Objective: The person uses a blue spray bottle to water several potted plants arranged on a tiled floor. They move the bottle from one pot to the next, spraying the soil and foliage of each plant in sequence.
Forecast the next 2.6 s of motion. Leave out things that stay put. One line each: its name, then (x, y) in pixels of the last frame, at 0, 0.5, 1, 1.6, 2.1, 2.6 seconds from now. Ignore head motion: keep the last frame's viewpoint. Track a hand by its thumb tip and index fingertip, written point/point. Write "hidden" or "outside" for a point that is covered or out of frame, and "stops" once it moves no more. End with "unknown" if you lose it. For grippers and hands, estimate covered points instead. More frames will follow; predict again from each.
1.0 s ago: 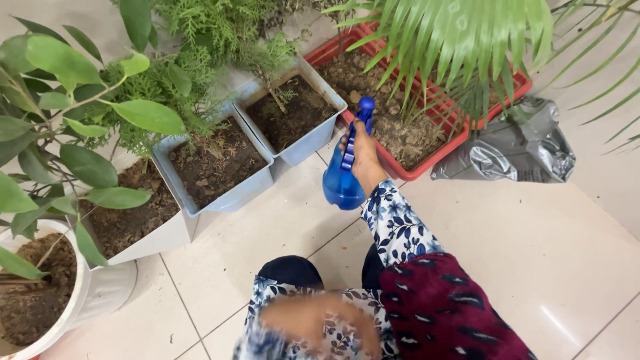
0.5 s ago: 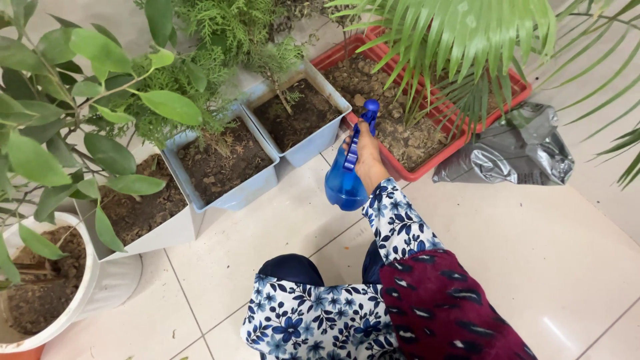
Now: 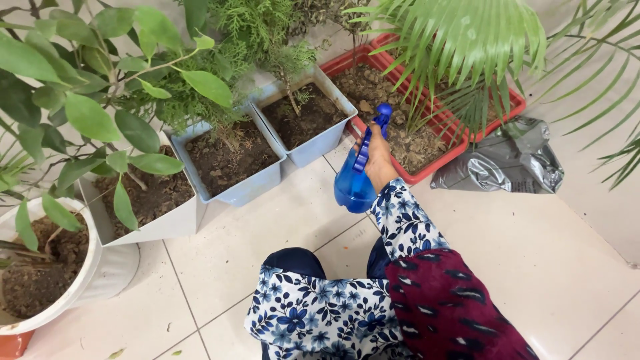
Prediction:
blue spray bottle: (359, 170) (356, 170) (348, 160) (348, 141) (346, 143) (346, 151)
left hand: outside (372, 321)/(381, 320) (334, 143)/(331, 145) (313, 131)/(332, 137) (311, 129)/(332, 140) (338, 134)/(340, 141)
right hand: (372, 122)/(363, 134) (370, 121)/(361, 131) (340, 125)/(336, 135) (327, 161)/(325, 140) (328, 165)/(326, 136) (347, 127)/(339, 135)

